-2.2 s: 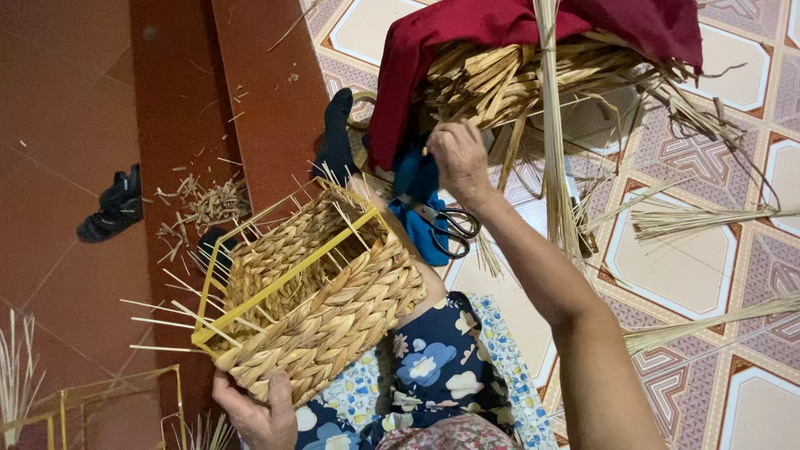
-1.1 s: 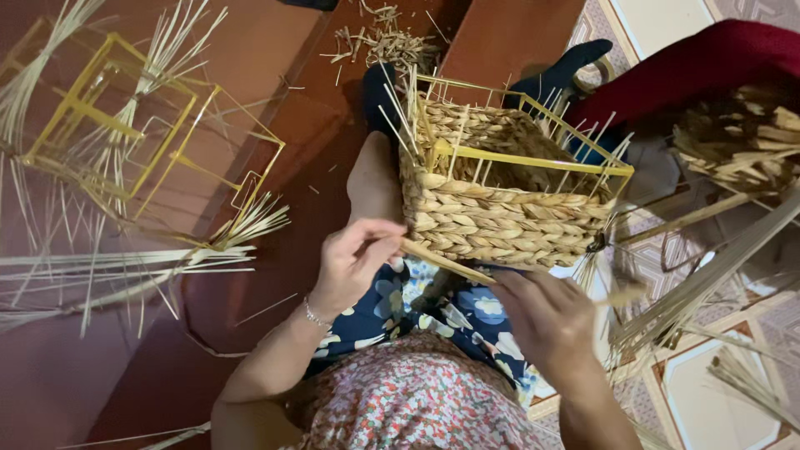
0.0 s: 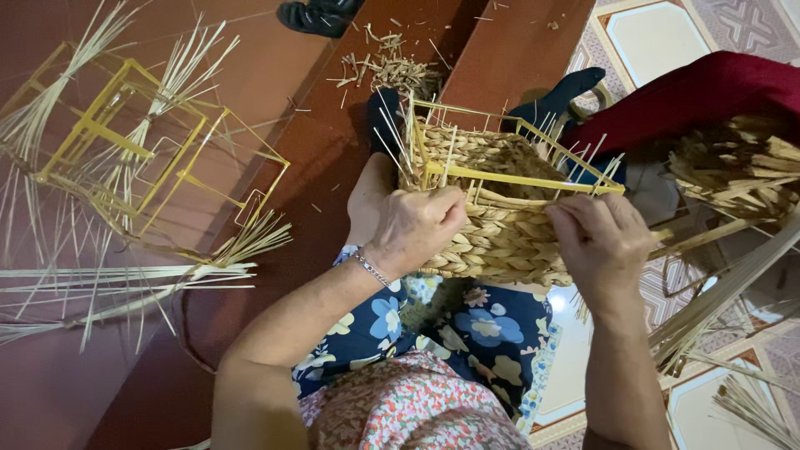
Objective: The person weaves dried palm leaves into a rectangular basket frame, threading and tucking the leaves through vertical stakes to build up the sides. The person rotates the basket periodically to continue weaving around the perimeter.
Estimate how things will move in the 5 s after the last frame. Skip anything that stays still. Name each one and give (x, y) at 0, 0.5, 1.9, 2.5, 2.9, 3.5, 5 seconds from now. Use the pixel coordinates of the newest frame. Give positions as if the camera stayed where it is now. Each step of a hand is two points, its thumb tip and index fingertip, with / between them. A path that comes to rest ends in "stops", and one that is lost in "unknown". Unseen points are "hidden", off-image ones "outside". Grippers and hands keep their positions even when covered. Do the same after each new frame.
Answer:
woven basket with yellow frame: (506, 198) (501, 196) (498, 196) (505, 193) (502, 190) (500, 193) (489, 196)
dried palm leaf strip: (531, 205) (504, 188) (434, 207) (461, 218) (391, 207) (371, 161) (372, 203)
left hand: (459, 196)/(455, 210) (449, 195)/(449, 202) (325, 191)/(329, 196) (464, 255)/(474, 222) (427, 213)/(432, 175) (448, 255)/(462, 238) (444, 224)/(443, 212)
right hand: (551, 203)/(563, 206) (502, 197)/(532, 205) (478, 258)/(482, 248) (448, 282)/(457, 279) (468, 203)/(463, 188) (460, 190)/(462, 182) (458, 229)/(451, 198)

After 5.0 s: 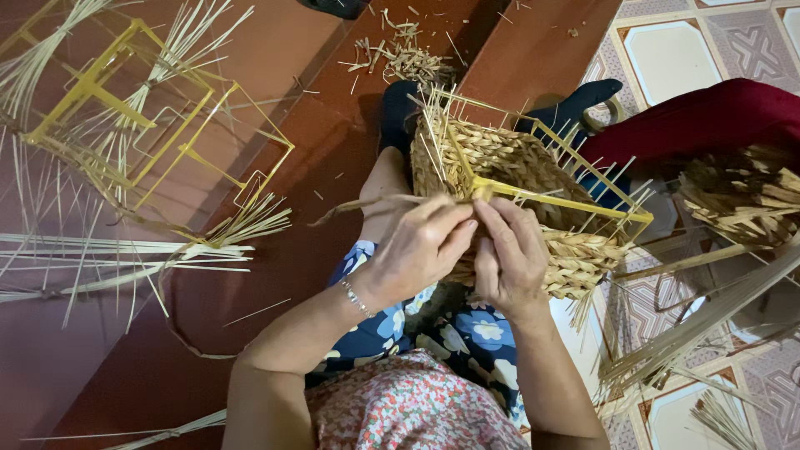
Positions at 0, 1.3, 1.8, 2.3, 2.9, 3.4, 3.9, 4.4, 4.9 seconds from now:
woven basket with yellow frame: (519, 204) (517, 200) (514, 203) (530, 202) (472, 182) (459, 202) stops
dried palm leaf strip: (400, 199) (411, 177) (407, 212) (442, 141) (503, 72) (529, 170) (546, 167) (535, 179) (579, 178)
left hand: (472, 227)/(472, 215) (380, 167)/(383, 162) (396, 219)/(365, 164) (389, 159)/(385, 142) (361, 163)/(327, 142) (349, 195)/(322, 161) (534, 261)/(543, 220) (541, 256)/(541, 242) (549, 256)/(559, 241)
right hand: (483, 233)/(482, 201) (484, 203)/(482, 196) (473, 201)/(478, 190) (512, 183)/(513, 189) (630, 179)/(649, 170) (580, 232)/(589, 214) (573, 228)/(581, 210) (573, 229)/(569, 223) (567, 228)/(572, 221)

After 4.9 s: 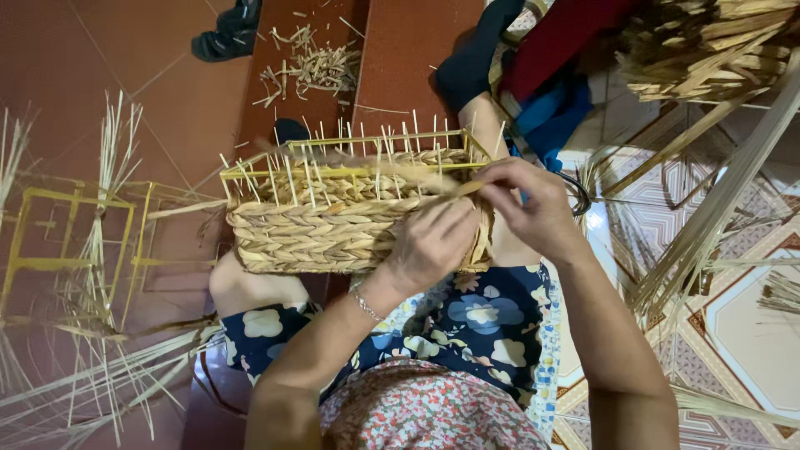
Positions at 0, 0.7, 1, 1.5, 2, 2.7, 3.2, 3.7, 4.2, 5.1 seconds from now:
woven basket with yellow frame: (360, 209) (358, 202) (361, 205) (349, 210) (349, 208) (362, 200) (357, 202) (352, 196) (350, 196) (354, 207)
dried palm leaf strip: (400, 172) (398, 200) (378, 190) (387, 190) (379, 188) (365, 197) (365, 197) hidden hidden hidden
dried palm leaf strip: hidden hidden hidden (693, 58) (696, 72) (366, 210) (354, 206) (340, 202) (334, 204) (340, 243)
left hand: (472, 228)/(473, 210) (390, 210)/(394, 203) (337, 201)/(329, 203) (332, 211)/(322, 206) (335, 208)/(324, 202) (348, 292)/(355, 278) (290, 254)/(286, 239) (451, 197)/(462, 176) (451, 224)/(461, 190) (445, 204)/(443, 200)
right hand: (482, 188)/(483, 180) (476, 171)/(485, 171) (500, 174)/(504, 162) (667, 67)/(673, 84) (623, 95)/(620, 105) (387, 382)/(401, 368) (483, 175)/(485, 165) (488, 197)/(494, 190) (475, 165)/(487, 148) (465, 181)/(461, 173)

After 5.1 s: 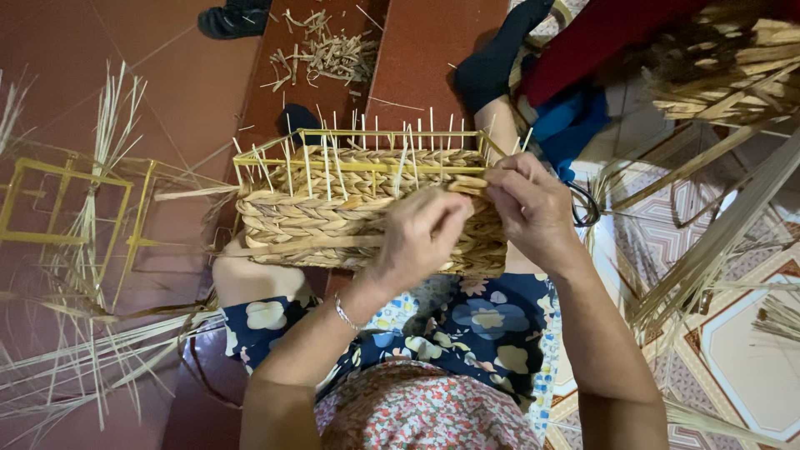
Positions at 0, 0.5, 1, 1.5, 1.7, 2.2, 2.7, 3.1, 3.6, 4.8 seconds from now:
woven basket with yellow frame: (372, 206) (372, 208) (372, 207) (369, 206) (368, 203) (364, 209) (366, 204) (364, 199) (386, 195) (361, 196)
dried palm leaf strip: (356, 241) (347, 243) (341, 243) (343, 251) (346, 257) (332, 247) stops
brownish dried palm leaf strip: hidden hidden hidden hidden hidden hidden (721, 64) (692, 53) (483, 125) (321, 197)
left hand: (465, 209)/(463, 204) (439, 204)/(437, 181) (451, 163)/(434, 151) (442, 197)/(437, 195) (431, 199)/(438, 204) (430, 197)/(423, 193) (426, 200)/(424, 197) (426, 200)/(424, 196) (426, 283)/(440, 273) (453, 199)/(448, 175)
right hand: (489, 187)/(486, 179) (482, 196)/(472, 188) (475, 194)/(468, 188) (465, 184)/(474, 178) (470, 177)/(482, 177) (470, 187)/(477, 162) (733, 56)/(714, 78) (667, 62)/(665, 76) (413, 342)/(421, 338) (475, 205)/(483, 202)

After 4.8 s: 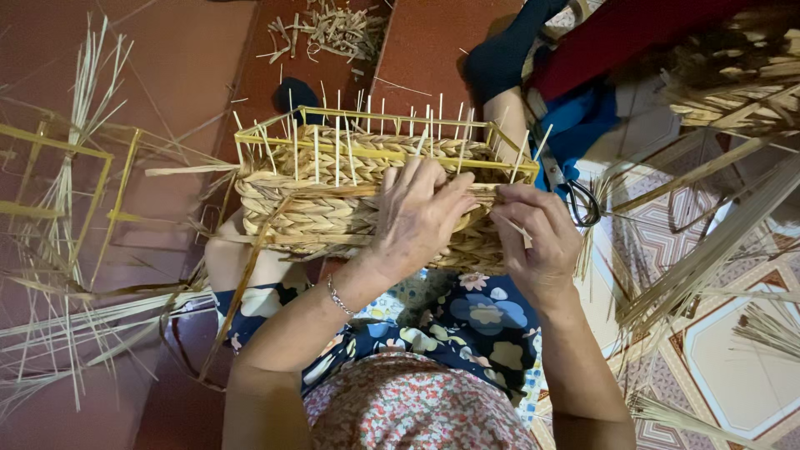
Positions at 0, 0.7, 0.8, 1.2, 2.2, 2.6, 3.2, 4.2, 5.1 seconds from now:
woven basket with yellow frame: (381, 194) (384, 196) (381, 193) (385, 197) (385, 200) (388, 204) (387, 204) (389, 204) (395, 204)
dried palm leaf strip: (350, 238) (340, 231) (337, 232) (395, 176) (353, 191) (377, 203) (360, 204) hidden (369, 205)
brownish dried palm leaf strip: (338, 191) (336, 197) (341, 206) (289, 191) (349, 281) (387, 259) (366, 262) (332, 196) (373, 255)
left hand: (474, 204)/(472, 179) (414, 237)/(417, 216) (408, 230)/(412, 214) (384, 167)/(390, 156) (452, 240)/(456, 231) (397, 211)/(385, 194) (326, 200)/(315, 199) (438, 182)/(431, 148) (366, 205)/(360, 198)
right hand: (497, 212)/(506, 210) (488, 182)/(470, 165) (490, 188)/(472, 172) (477, 203)/(473, 181) (468, 187)/(472, 178) (460, 189)/(470, 194) (470, 176)/(484, 176) (470, 201)/(465, 193) (445, 185)/(452, 191)

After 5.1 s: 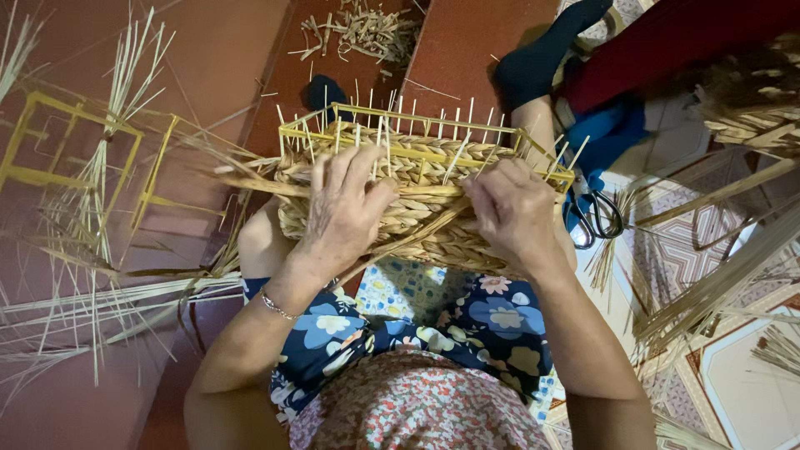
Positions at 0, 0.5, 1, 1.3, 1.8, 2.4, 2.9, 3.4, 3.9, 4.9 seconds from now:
woven basket with yellow frame: (419, 194) (423, 189) (429, 189) (419, 196) (418, 197) (419, 198) (422, 200) (420, 195) (431, 196) (416, 214)
brownish dried palm leaf strip: (388, 247) (348, 195) (303, 173) (359, 175) (422, 142) (449, 137) (390, 232) (400, 230) stops
left hand: (388, 195)/(385, 187) (416, 248)/(412, 215) (420, 191)/(435, 185) (426, 166)/(435, 136) (418, 206)/(432, 221) (448, 189)/(444, 189) (377, 195)/(374, 187) (345, 184)/(333, 176) (344, 189)/(330, 188) (464, 181)/(465, 176)
right hand: (468, 179)/(475, 185) (464, 196)/(455, 165) (466, 189)/(459, 175) (471, 192)/(470, 186) (455, 174)/(457, 165) (465, 176)/(471, 171) (452, 176)/(462, 188) (563, 179)/(558, 174) (560, 217)/(563, 195) (513, 198)/(506, 187)

